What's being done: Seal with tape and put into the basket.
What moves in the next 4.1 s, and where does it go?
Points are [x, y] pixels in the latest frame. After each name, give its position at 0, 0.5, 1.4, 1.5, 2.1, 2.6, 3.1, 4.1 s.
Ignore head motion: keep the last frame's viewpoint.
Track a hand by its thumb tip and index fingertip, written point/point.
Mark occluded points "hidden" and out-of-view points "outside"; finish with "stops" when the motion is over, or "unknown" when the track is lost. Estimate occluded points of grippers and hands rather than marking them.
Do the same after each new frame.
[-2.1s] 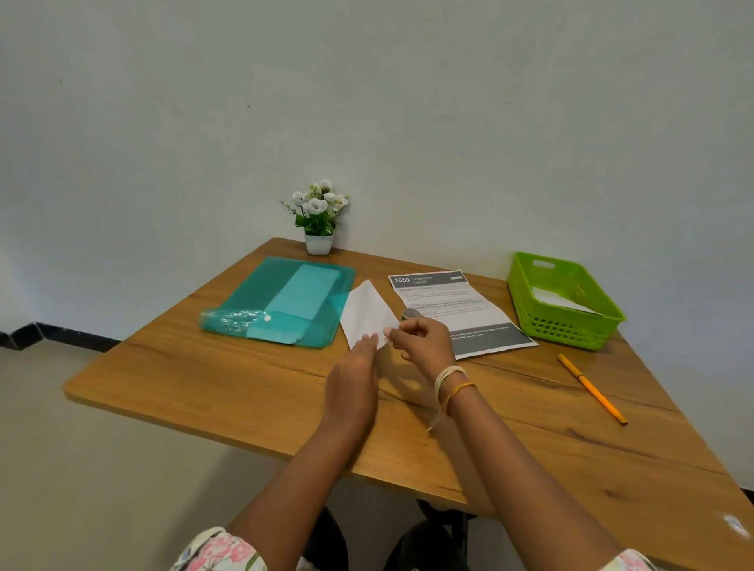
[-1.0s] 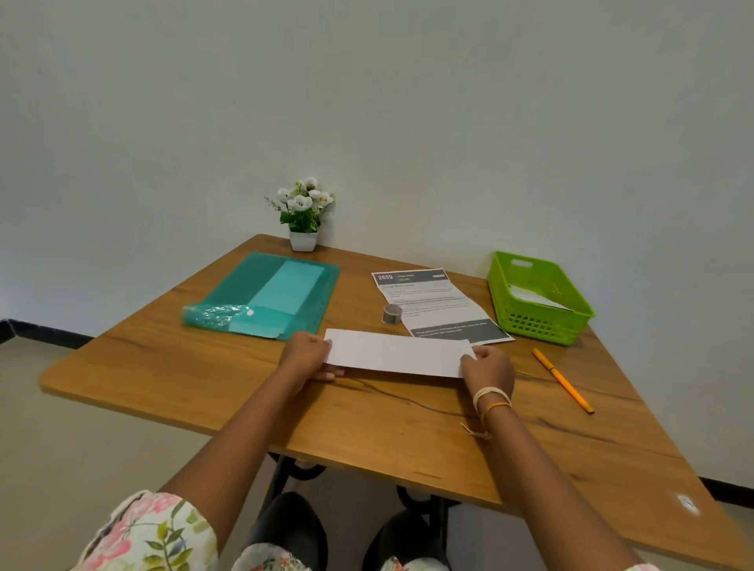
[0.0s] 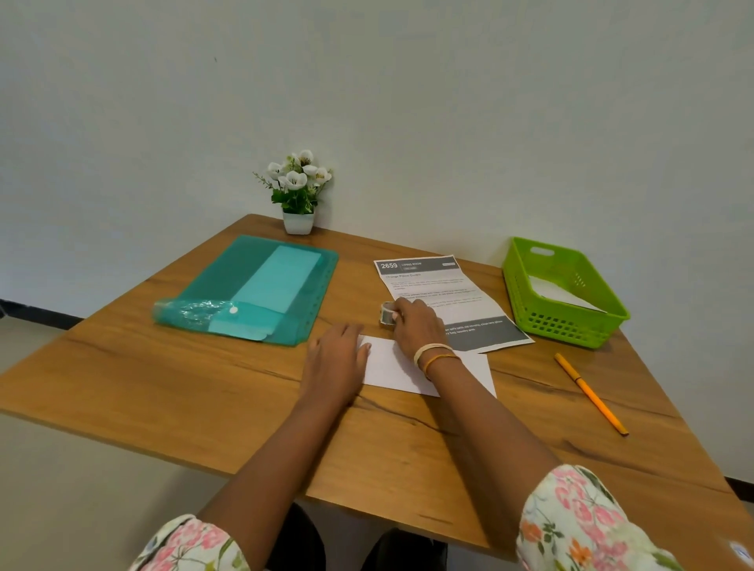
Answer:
roll of stamp-patterned tape: [389, 313] [384, 338] [379, 338] [380, 340] [382, 338] [393, 321] stops
small stamp sticker: hidden hidden hidden hidden [424, 338] [433, 336] [461, 330] [478, 366]
left hand: [365, 339]/[362, 321] [381, 351]/[381, 327] [379, 351]/[376, 332] [379, 352]/[376, 335] [380, 349]/[376, 334] [389, 324]/[385, 317] [428, 348]/[427, 341] [432, 364]/[435, 357]
right hand: [398, 313]/[392, 310] [397, 324]/[386, 319] [394, 342]/[392, 332] [395, 338]/[395, 331] [427, 338]/[430, 337] [438, 342]/[441, 339] [465, 335]/[468, 334] [487, 375]/[484, 368]

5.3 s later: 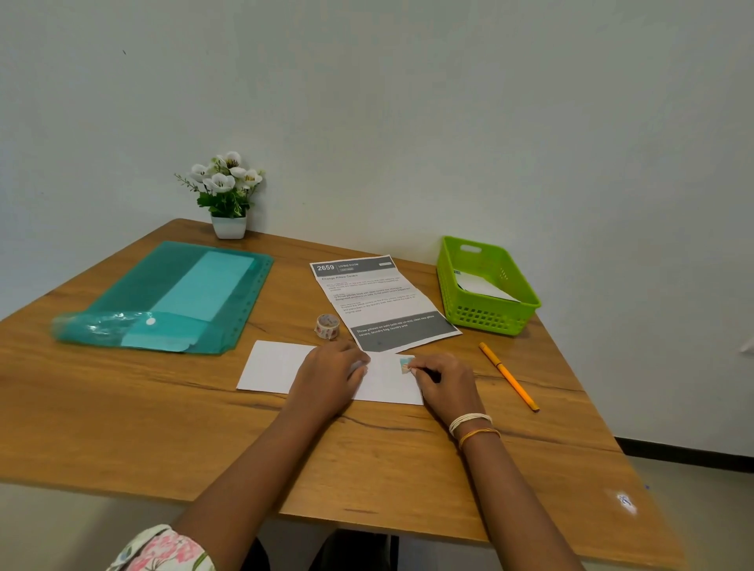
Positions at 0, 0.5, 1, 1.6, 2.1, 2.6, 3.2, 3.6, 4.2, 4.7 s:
white envelope: [359, 379] [359, 379] [359, 379] [359, 379] [359, 379] [359, 379] [342, 395] [352, 421] [408, 369] [472, 286]
small stamp sticker: [406, 365] [408, 364] [409, 366] hidden hidden hidden [398, 353] [390, 350] [372, 292] [459, 221]
left hand: [363, 362]/[367, 356] [362, 364]/[367, 357] [363, 363]/[367, 355] [362, 360]/[367, 351] [363, 357]/[366, 351] [364, 358]/[367, 350] [376, 395]/[361, 343] [377, 395]/[350, 354] [389, 324]/[368, 321] [451, 343]/[449, 338]
right hand: [416, 370]/[410, 363] [418, 367]/[415, 363] [406, 370]/[401, 359] [404, 379]/[399, 362] [389, 387]/[398, 354] [385, 387]/[402, 354] [400, 381]/[425, 353] [409, 380]/[422, 358] [426, 370]/[422, 371] [479, 303]/[473, 301]

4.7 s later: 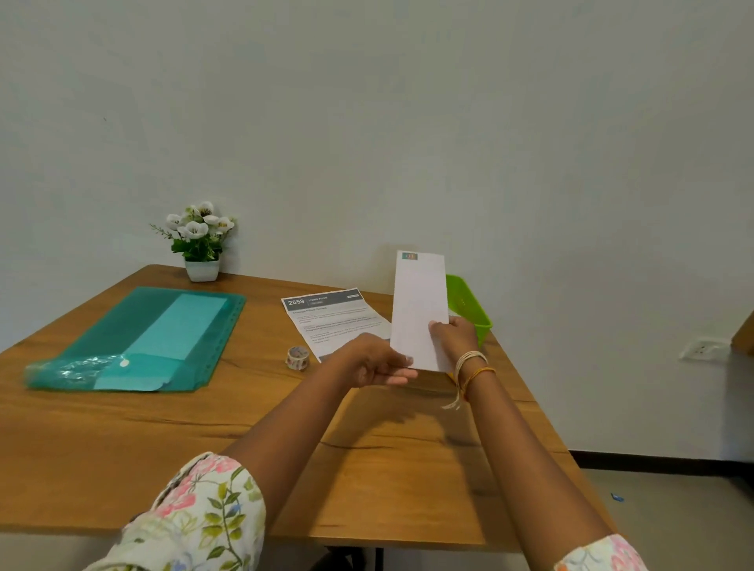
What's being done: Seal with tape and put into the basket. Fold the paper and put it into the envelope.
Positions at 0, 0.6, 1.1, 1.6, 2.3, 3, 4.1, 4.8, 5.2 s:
white envelope: [421, 311] [443, 305] [437, 308] [442, 313] stops
roll of stamp-patterned tape: [298, 358] [298, 358] [298, 358] [298, 358] [270, 338] hidden [262, 339] stops
small stamp sticker: [409, 255] [416, 279] [421, 295] hidden hidden hidden hidden hidden hidden
printed paper letter: [333, 323] [333, 323] [333, 323] [333, 323] [341, 325] [323, 363] [335, 384] [335, 381] [331, 379]
left hand: [408, 363]/[407, 360] [442, 321]/[427, 319] [428, 320]/[421, 312] [302, 362]/[289, 336] [280, 341]/[265, 329] [228, 337]/[244, 338] [271, 381]/[282, 380] [274, 378]/[275, 366] [267, 358]/[279, 365]
right hand: [432, 326]/[428, 325] [459, 319]/[463, 315] [461, 322]/[459, 309] [321, 371]/[340, 352] [335, 366]/[341, 361] [363, 408]/[361, 402] [310, 389]/[316, 380] [312, 402]/[311, 388] [305, 394]/[302, 395]

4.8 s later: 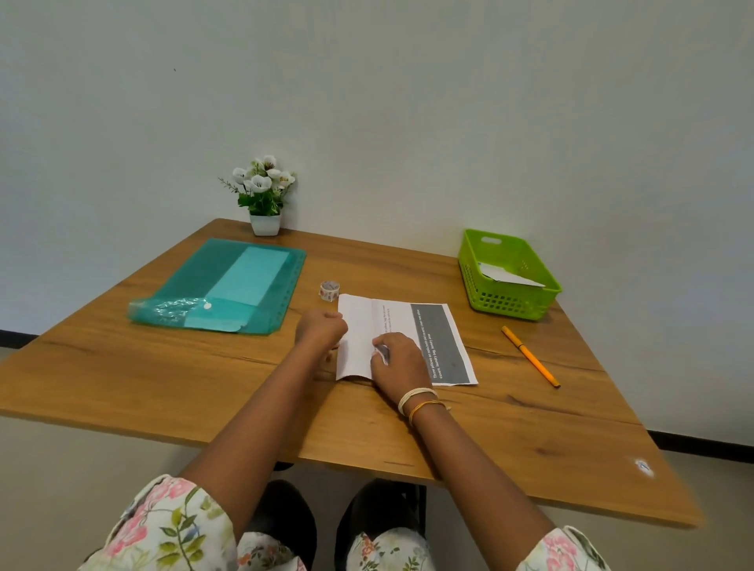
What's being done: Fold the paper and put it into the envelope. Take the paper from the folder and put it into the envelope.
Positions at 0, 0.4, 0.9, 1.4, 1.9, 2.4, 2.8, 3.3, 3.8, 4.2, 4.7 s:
printed paper letter: [402, 333] [399, 331] [400, 334] [404, 335] [404, 332] [392, 322] [398, 356] [388, 354] [388, 354] [388, 354] [433, 330]
left hand: [340, 328]/[340, 317] [335, 309]/[345, 316] [375, 349]/[368, 330] [372, 349]/[368, 331] [356, 340]/[362, 324] [366, 341]/[367, 311] [373, 345]/[372, 320] [373, 353]/[373, 324] [350, 354]/[348, 325] [361, 348]/[356, 320] [360, 349]/[353, 322]
right hand: [376, 353]/[374, 340] [370, 344]/[365, 345] [393, 337]/[399, 319] [401, 347]/[404, 341] [376, 363]/[388, 359] [435, 337]/[428, 326] [440, 350]/[423, 340] [382, 358]/[387, 332] [427, 365]/[435, 341] [394, 368]/[394, 340] [409, 343]/[423, 318]

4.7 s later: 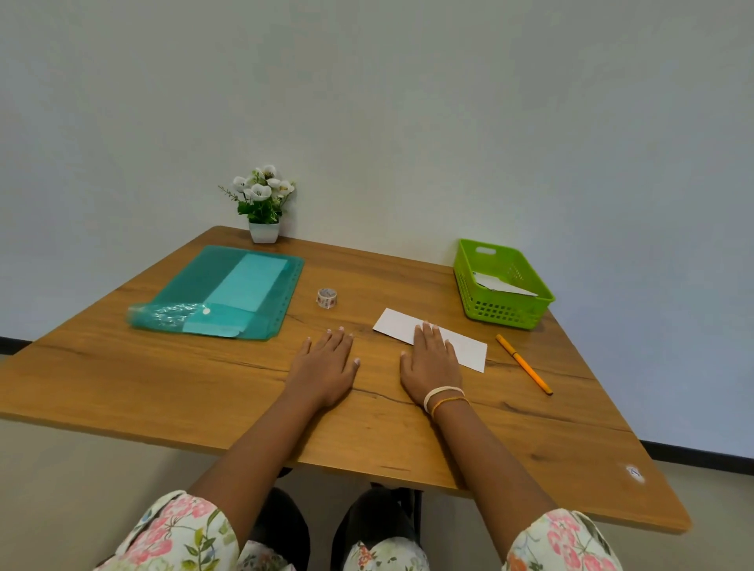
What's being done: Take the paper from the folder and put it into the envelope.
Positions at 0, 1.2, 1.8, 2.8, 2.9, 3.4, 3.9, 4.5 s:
printed paper letter: [429, 337] [404, 330] stops
teal plastic folder: [226, 292] [229, 287] [261, 285] [265, 295] [264, 296] [258, 291] [252, 303] [229, 290]
white envelope: [242, 292] [242, 292] [242, 292] [276, 290] [275, 291] [244, 303] [337, 264] [299, 318]
left hand: [357, 355]/[350, 329] [238, 342]/[238, 327] [215, 321]/[217, 306] [250, 341]/[248, 302] [250, 342]/[249, 305] [257, 330]/[254, 323] [262, 326]/[246, 322] [277, 343]/[278, 331]
right hand: [406, 350]/[420, 325] [262, 310]/[262, 295] [269, 324]/[261, 318] [281, 335]/[293, 322] [279, 330]/[293, 328] [295, 319]/[302, 321] [427, 246]/[424, 254] [354, 337]/[360, 332]

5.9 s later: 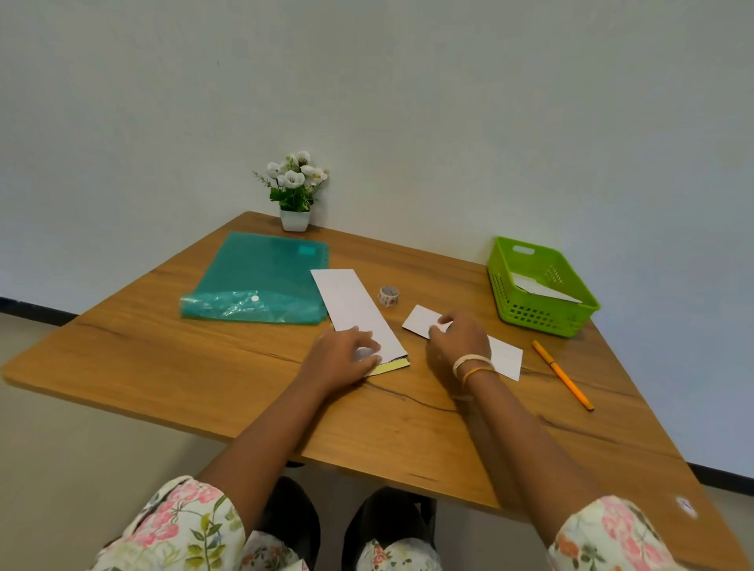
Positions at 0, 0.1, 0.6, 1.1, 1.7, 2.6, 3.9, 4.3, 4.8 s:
printed paper letter: [454, 332] [450, 333] [454, 370] [476, 381] [460, 409] [422, 395] [421, 393] [398, 386] [382, 364]
left hand: [383, 354]/[379, 337] [387, 361]/[381, 342] [379, 362]/[379, 349] [382, 361]/[377, 341] [376, 353]/[372, 338] [389, 362]/[383, 344] [380, 352]/[378, 351] [371, 343]/[370, 344] [376, 346]/[377, 340]
right hand: [431, 325]/[439, 322] [442, 332]/[459, 317] [431, 357]/[459, 349] [448, 357]/[459, 356] [426, 375]/[445, 386] [390, 370]/[400, 371] [404, 365]/[414, 355] [416, 383]/[421, 380] [394, 348]/[397, 344]

